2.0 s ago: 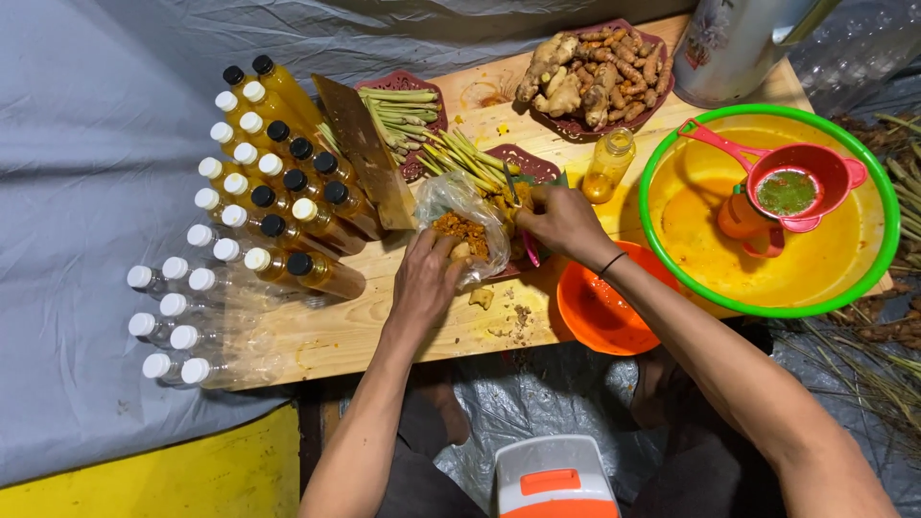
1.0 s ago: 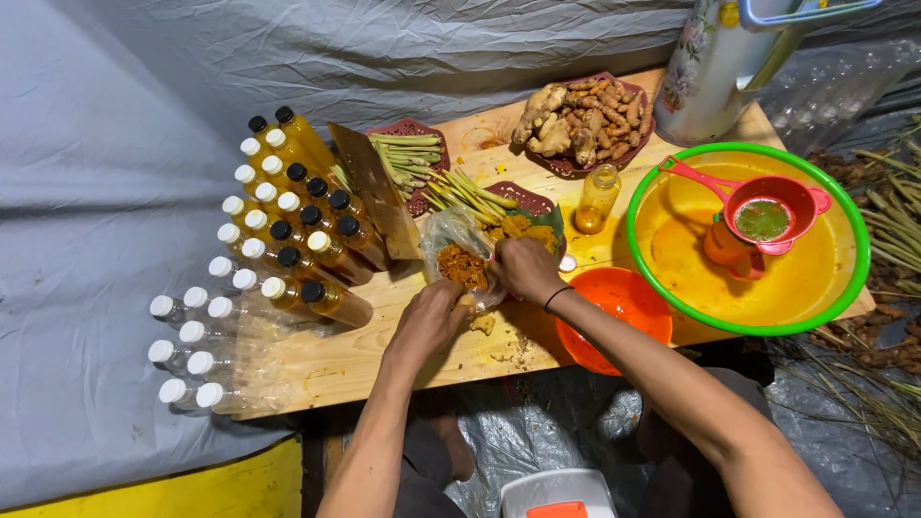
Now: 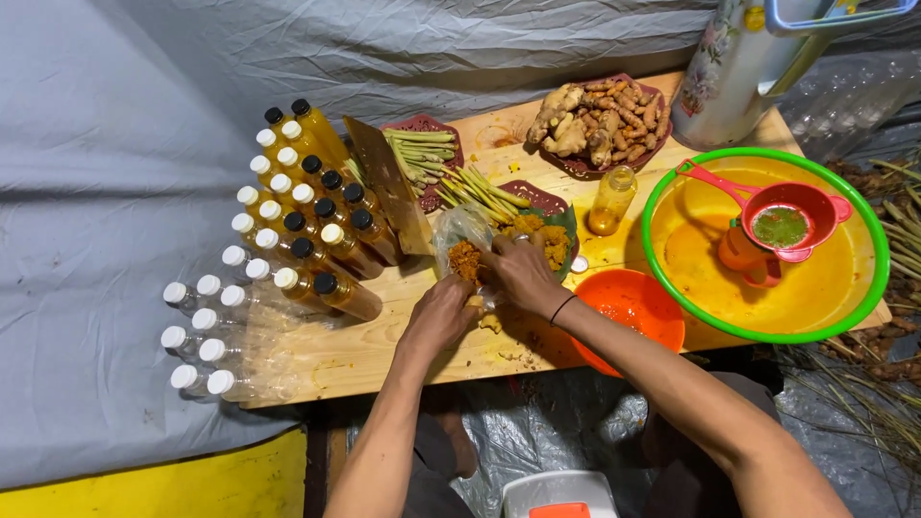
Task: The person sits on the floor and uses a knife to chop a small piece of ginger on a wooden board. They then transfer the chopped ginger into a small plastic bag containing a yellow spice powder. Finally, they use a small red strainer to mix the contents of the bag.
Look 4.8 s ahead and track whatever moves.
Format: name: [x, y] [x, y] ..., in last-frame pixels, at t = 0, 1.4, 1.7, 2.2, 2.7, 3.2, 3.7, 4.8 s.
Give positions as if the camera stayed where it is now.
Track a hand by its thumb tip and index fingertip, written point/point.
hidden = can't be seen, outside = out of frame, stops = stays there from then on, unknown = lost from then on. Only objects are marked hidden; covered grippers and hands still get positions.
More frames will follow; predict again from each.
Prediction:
small piece of ginger: [473, 301] [473, 290] [475, 287] [479, 286] [473, 283] [465, 281] [462, 283] [473, 281]
left hand: [475, 311]/[471, 297] [473, 299]/[472, 281] [476, 295]/[477, 280] [480, 295]/[476, 290] [476, 292]/[472, 283] [472, 292]/[467, 281] [465, 290]/[464, 277] [477, 292]/[477, 274]
right hand: [491, 271]/[483, 264] [530, 328]/[524, 327] [542, 292]/[528, 290] [524, 267]/[516, 248] [528, 260]/[523, 251] [540, 255]/[545, 249] [596, 290]/[593, 283] [599, 296]/[600, 291]

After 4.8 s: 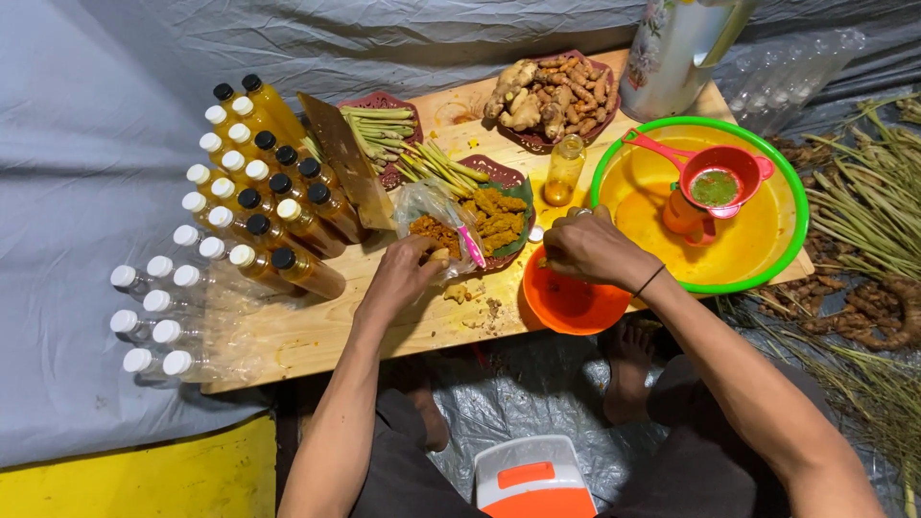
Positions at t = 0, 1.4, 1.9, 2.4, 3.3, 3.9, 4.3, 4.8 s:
small piece of ginger: [437, 255] [461, 258] [483, 275] [518, 260] [510, 275] [506, 282] stops
left hand: [441, 266]/[441, 249] [466, 261]/[466, 242] [487, 274]/[483, 253] [469, 308]/[472, 300] [466, 316]/[466, 304] [466, 322]/[467, 305] [464, 322]/[463, 302] [482, 312]/[488, 300]
right hand: [558, 264]/[559, 260] [513, 264]/[501, 249] [494, 287]/[482, 266] [527, 269]/[524, 258] [493, 296]/[486, 290] [524, 331]/[517, 330] [533, 342]/[531, 345] [523, 341]/[511, 336]

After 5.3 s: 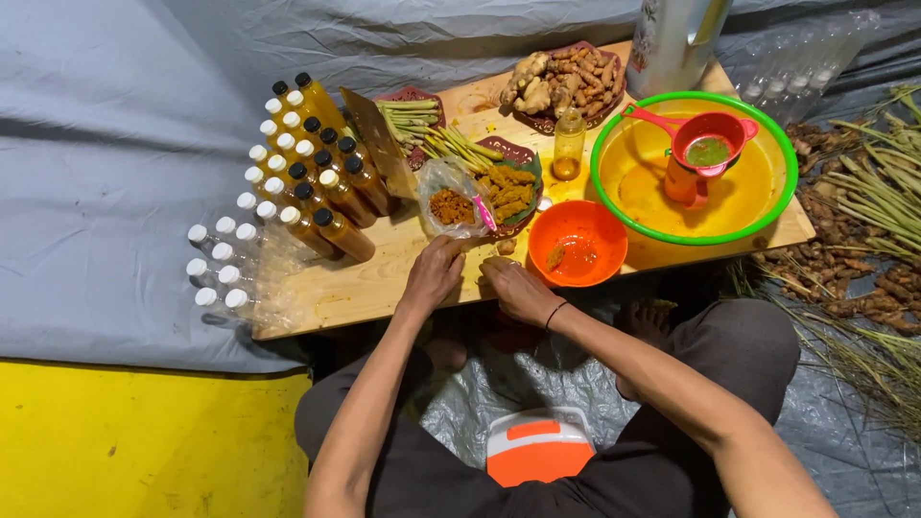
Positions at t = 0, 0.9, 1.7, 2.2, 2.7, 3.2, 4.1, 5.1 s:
small red plastic strainer: hidden hidden hidden hidden hidden [515, 359] [508, 246] [573, 214]
left hand: [465, 257]/[472, 247] [474, 244]/[481, 236] [469, 250]/[471, 257] [468, 247]/[468, 257] [461, 245]/[470, 247] [463, 244]/[473, 246] [498, 303]/[494, 203] [589, 254]/[549, 172]
right hand: [511, 290]/[482, 271] [511, 286]/[487, 273] [541, 309]/[540, 310] [515, 323]/[526, 334] [526, 283]/[516, 292] [552, 361]/[531, 343] [554, 249]/[552, 237] [591, 219]/[580, 206]

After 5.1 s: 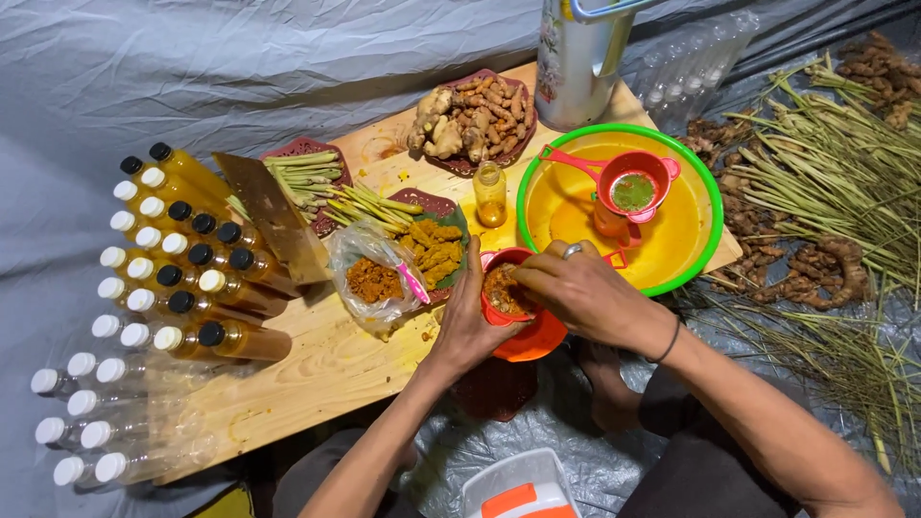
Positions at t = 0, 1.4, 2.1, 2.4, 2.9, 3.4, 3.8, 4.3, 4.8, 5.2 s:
left hand: [532, 322]/[474, 239] [529, 316]/[474, 240] [531, 310]/[473, 238] stops
right hand: [531, 296]/[516, 283] [553, 299]/[513, 279] [539, 288]/[512, 289] [532, 280]/[510, 286] [529, 282]/[515, 291] [525, 278]/[510, 287] [522, 282]/[510, 290] [502, 303]/[499, 280] [502, 312]/[507, 289] [499, 311]/[508, 291]

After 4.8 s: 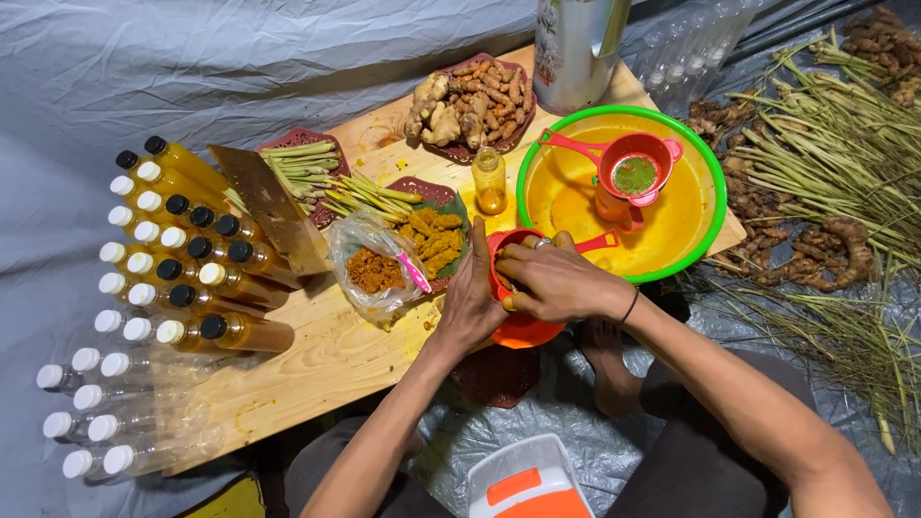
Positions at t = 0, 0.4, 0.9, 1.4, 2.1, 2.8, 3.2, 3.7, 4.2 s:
small red plastic strainer: [517, 263] [515, 263] [516, 265] [503, 264] [492, 261] [497, 267] [500, 262] [487, 280] [483, 284]
left hand: [536, 298]/[474, 219] [534, 296]/[475, 218] [533, 299]/[475, 222] [524, 295]/[464, 220] [506, 289]/[451, 222] [501, 303]/[457, 233] [488, 291]/[445, 224] [467, 325]/[458, 291] [455, 327]/[455, 289]
right hand: [503, 304]/[508, 281] [500, 303]/[509, 282] [505, 302]/[511, 283] [517, 298]/[510, 274] [521, 296]/[513, 278] [539, 269]/[528, 246] [547, 270]/[550, 264] [541, 277]/[524, 273] [542, 294]/[507, 271]

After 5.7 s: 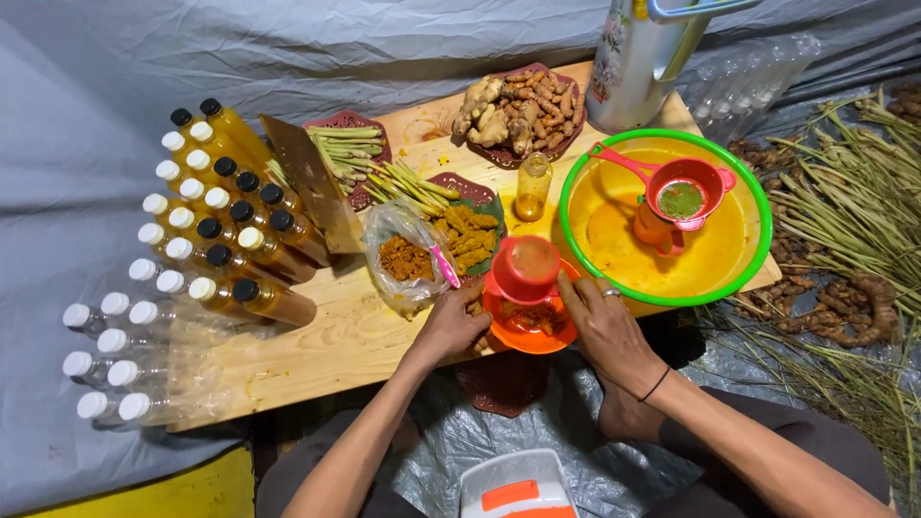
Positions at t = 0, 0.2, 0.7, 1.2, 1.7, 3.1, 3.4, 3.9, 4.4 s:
small red plastic strainer: [525, 275] [527, 277] [526, 271] [547, 246] [535, 252] [616, 238] [622, 250] [628, 261] [628, 261]
left hand: [484, 316]/[488, 284] [484, 316]/[488, 286] [483, 317]/[490, 295] [484, 317]/[487, 291] [487, 314]/[492, 295] [444, 323]/[441, 321] [443, 330]/[444, 321] [450, 327]/[449, 316] [441, 318]/[446, 322]
right hand: [583, 306]/[554, 274] [585, 306]/[559, 274] [587, 304]/[556, 270] [580, 296]/[567, 275] [587, 293]/[568, 267] [645, 274]/[656, 245] [639, 267]/[669, 282] [518, 370]/[498, 354] [475, 344]/[461, 312]

